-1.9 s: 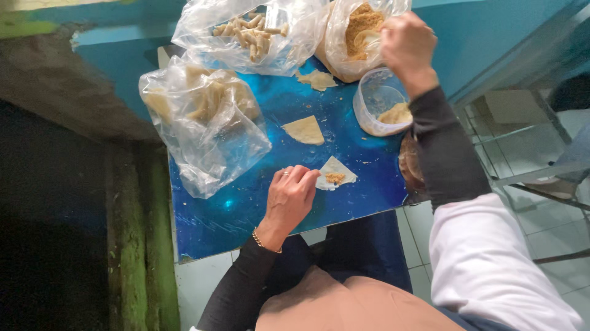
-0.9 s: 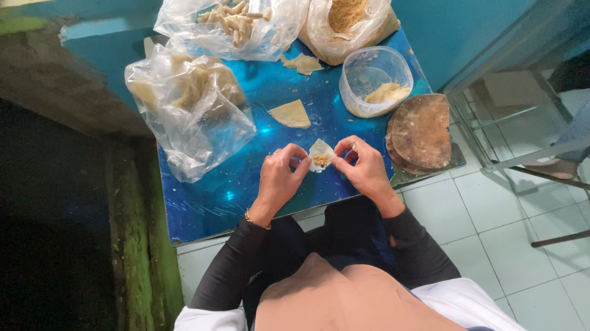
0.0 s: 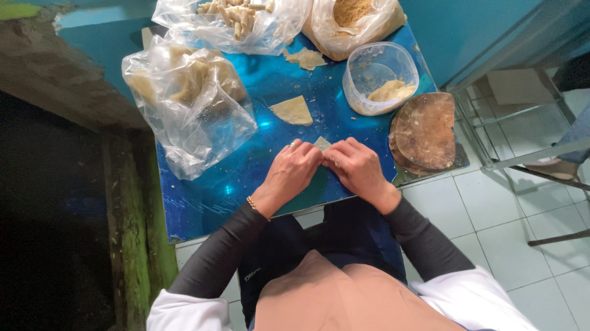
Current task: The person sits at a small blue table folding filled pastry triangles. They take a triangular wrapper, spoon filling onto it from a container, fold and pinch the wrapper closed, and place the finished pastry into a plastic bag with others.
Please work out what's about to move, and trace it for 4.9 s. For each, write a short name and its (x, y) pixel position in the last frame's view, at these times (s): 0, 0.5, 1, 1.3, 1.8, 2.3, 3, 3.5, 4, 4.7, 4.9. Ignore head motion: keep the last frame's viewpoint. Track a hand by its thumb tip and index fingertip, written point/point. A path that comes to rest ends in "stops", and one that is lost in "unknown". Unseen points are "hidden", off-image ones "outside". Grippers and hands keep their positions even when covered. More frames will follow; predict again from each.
pastry wrapper with orange filling: (323, 148) (323, 149) (323, 146) (323, 146) (325, 145) (323, 141) (321, 135) (258, 7) hidden hidden hidden
thin triangular pastry wrapper: (293, 111) (293, 111) (293, 111) (293, 111) (293, 111) (293, 111) (293, 111) (293, 111) (292, 110) (315, 82) (319, 122)
left hand: (318, 162)/(314, 160) (320, 152)/(315, 148) (321, 155)/(318, 153) (319, 148)/(317, 148) (320, 149)/(317, 148) (320, 146)/(319, 146) (316, 138)/(314, 134) (304, 121)/(309, 127) (272, 109)/(275, 104) (295, 133)/(296, 124) (293, 133)/(295, 123)
right hand: (324, 162)/(327, 156) (327, 150)/(328, 147) (324, 152)/(329, 145) (327, 157)/(328, 151) (331, 145)/(330, 140) (331, 147)/(326, 139) (323, 138)/(320, 125) outside (302, 117)/(304, 111) (327, 82)/(324, 80) (341, 131)/(330, 128)

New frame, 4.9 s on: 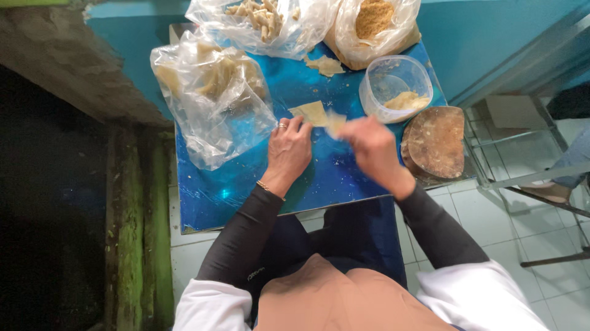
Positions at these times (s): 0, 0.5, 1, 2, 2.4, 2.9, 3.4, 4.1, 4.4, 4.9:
thin triangular pastry wrapper: (336, 125) (340, 147) (334, 150) (331, 150) (336, 144) (332, 144) (332, 145) (338, 145) (346, 142) (330, 160)
thin triangular pastry wrapper: hidden hidden hidden hidden hidden hidden hidden (327, 158) (319, 129) (301, 130)
left hand: (306, 135)/(309, 126) (327, 146)/(321, 143) (330, 152)/(330, 150) (322, 144)/(328, 145) (328, 153)/(330, 150) (327, 149)/(326, 146) (327, 150)/(326, 148) (325, 150)/(326, 147) (304, 135)/(309, 136) (288, 126)/(291, 124)
right hand: (354, 137)/(344, 133) (345, 148)/(343, 145) (338, 149)/(337, 146) (333, 162)/(340, 152) (333, 154)/(340, 149) (338, 149)/(341, 145) (333, 155)/(338, 149) (339, 150)/(342, 147) (358, 143)/(359, 136) (335, 180)/(326, 166)

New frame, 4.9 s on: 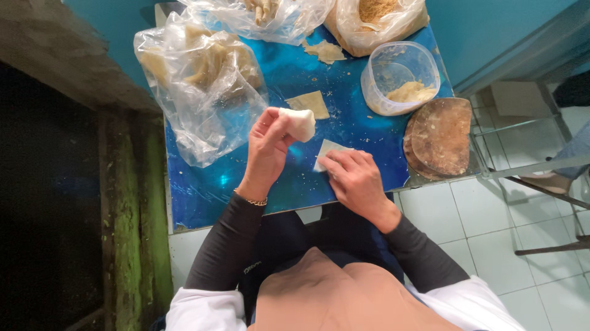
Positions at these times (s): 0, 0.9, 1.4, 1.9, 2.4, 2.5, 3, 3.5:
thin triangular pastry wrapper: (299, 123) (350, 183) (334, 170) stops
left hand: (285, 118)/(289, 116) (339, 179)/(340, 161) (322, 174)/(322, 165) (318, 172)/(322, 162) stops
right hand: (334, 175)/(324, 160) (352, 180)/(348, 172) (335, 158)/(335, 151) (408, 111)/(411, 104) (383, 112)/(374, 105) (359, 144)/(338, 136) (348, 138)/(327, 135) (355, 152)/(330, 146)

